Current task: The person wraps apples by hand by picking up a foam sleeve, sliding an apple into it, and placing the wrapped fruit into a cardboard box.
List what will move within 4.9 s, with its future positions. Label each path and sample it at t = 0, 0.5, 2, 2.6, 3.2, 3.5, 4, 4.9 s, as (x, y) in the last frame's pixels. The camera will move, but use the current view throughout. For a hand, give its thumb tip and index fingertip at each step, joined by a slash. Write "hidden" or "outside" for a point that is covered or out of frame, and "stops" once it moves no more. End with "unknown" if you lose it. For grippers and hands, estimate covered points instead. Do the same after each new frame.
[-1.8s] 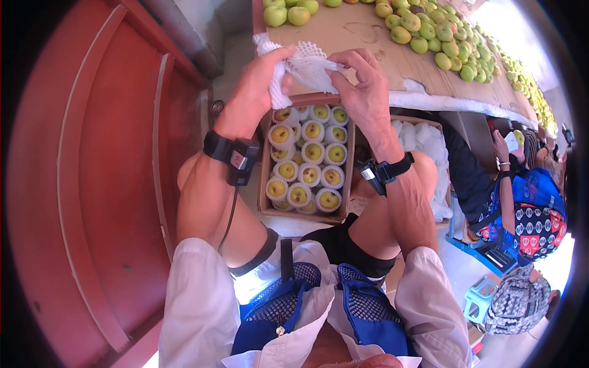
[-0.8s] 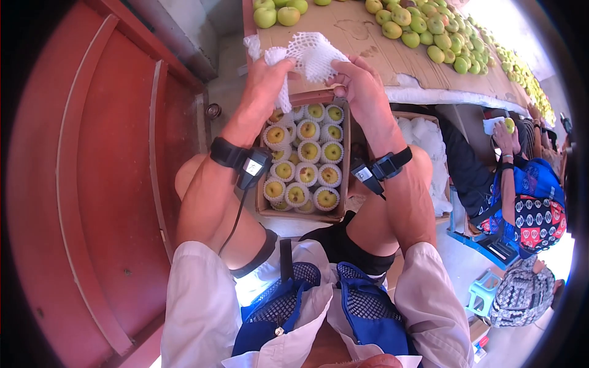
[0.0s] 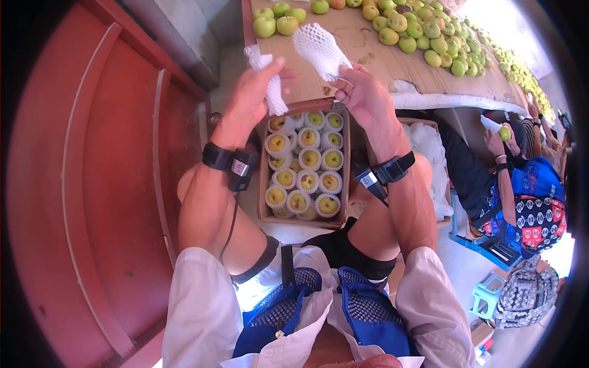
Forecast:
bunch of white foam sleeves: (271, 85) (274, 81) (285, 85) (291, 86) (291, 79) (288, 82) (276, 90) (271, 83)
white foam net sleeve: (321, 51) (302, 75) (315, 67) (309, 82) (302, 84) hidden hidden hidden
left hand: (283, 60)/(287, 61) (298, 70)/(290, 64) (297, 60)/(302, 58) (301, 62)/(307, 56) (295, 60)/(292, 46) (288, 60)/(288, 55) (287, 59)/(279, 62) (280, 51)/(282, 51)
right hand: (343, 68)/(338, 64) (314, 78)/(315, 77) (319, 82)/(322, 65) (313, 93)/(312, 74) (301, 100)/(310, 75) (293, 105)/(305, 84) (455, 113)/(450, 98) (436, 208)/(437, 206)

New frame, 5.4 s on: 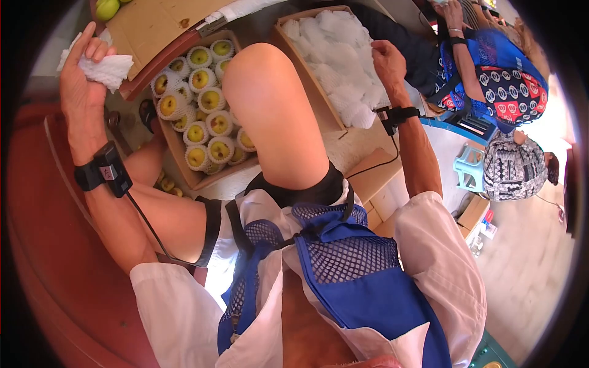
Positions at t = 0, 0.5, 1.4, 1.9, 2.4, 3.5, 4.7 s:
bunch of white foam sleeves: (99, 66) (99, 69) (120, 50) (109, 55) (115, 61) (108, 60) (103, 67)
white foam net sleeve: hidden hidden outside (132, 0) (137, 2) outside (138, 25)
left hand: (92, 31)/(89, 38) (89, 35)/(88, 41) (129, 10)/outside (119, 18)/(117, 15) (110, 29)/(108, 15) (104, 24)/(111, 12) (102, 40)/(106, 21)
right hand: (374, 52)/(373, 46) (354, 60)/(343, 51) outside (142, 3)/(153, 1) outside outside (158, 4)/(162, 13)

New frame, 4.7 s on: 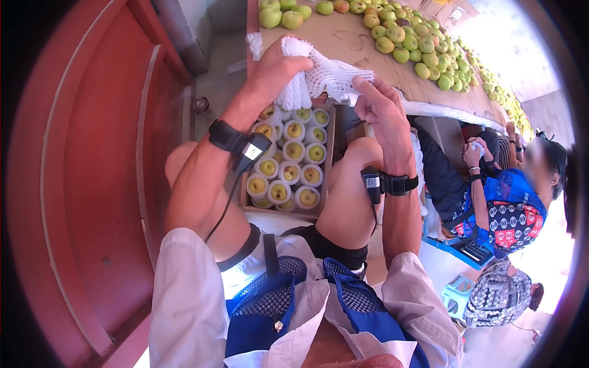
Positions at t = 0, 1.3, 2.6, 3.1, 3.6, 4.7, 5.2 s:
bunch of white foam sleeves: (294, 75) (306, 78) (307, 79) (308, 81) (309, 83) (322, 74) (320, 75)
white foam net sleeve: (336, 77) (341, 58) (338, 66) (332, 66) (344, 64) (334, 71) hidden
left hand: (311, 60)/(317, 50) (326, 57)/(324, 43) (326, 63)/(314, 53) (322, 61)/(315, 51) (326, 56)/(331, 47) (337, 56)/(338, 42) (341, 70)/(339, 69)
right hand: (358, 79)/(351, 84) (338, 77)/(336, 85) (349, 70)/(358, 63) (330, 81)/(340, 66) (345, 78)/(349, 64) (318, 102)/(318, 81) (306, 110)/(306, 98)

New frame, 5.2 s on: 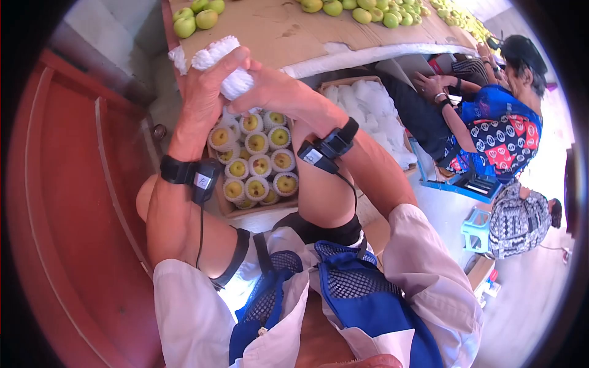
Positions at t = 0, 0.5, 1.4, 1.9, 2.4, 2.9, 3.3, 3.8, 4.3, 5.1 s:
bunch of white foam sleeves: (224, 67) (213, 83) (207, 85) (205, 80) (224, 83) (231, 84) (213, 91) (213, 87) (224, 78) (214, 68)
white foam net sleeve: hidden hidden hidden hidden (390, 94) (255, 35) (241, 44) (243, 55) (264, 48) (263, 44)
left hand: (240, 52)/(243, 52) (221, 52)/(214, 57) (217, 53)/(212, 55) (212, 49)/(208, 53) (244, 61)/(238, 57) (256, 64)/(243, 55) (220, 66)/(217, 55) (216, 61)/(218, 41) (230, 54)/(234, 47) (227, 42)/(227, 33)
right hand: (229, 106)/(229, 93) (309, 85)/(304, 69) (401, 148)/(402, 144) (393, 127)/(395, 126) (399, 99)/(397, 99) (270, 48)/(269, 47) (264, 49)/(261, 51) (267, 52)/(264, 56) (287, 33)/(278, 34) (285, 44)/(290, 37)

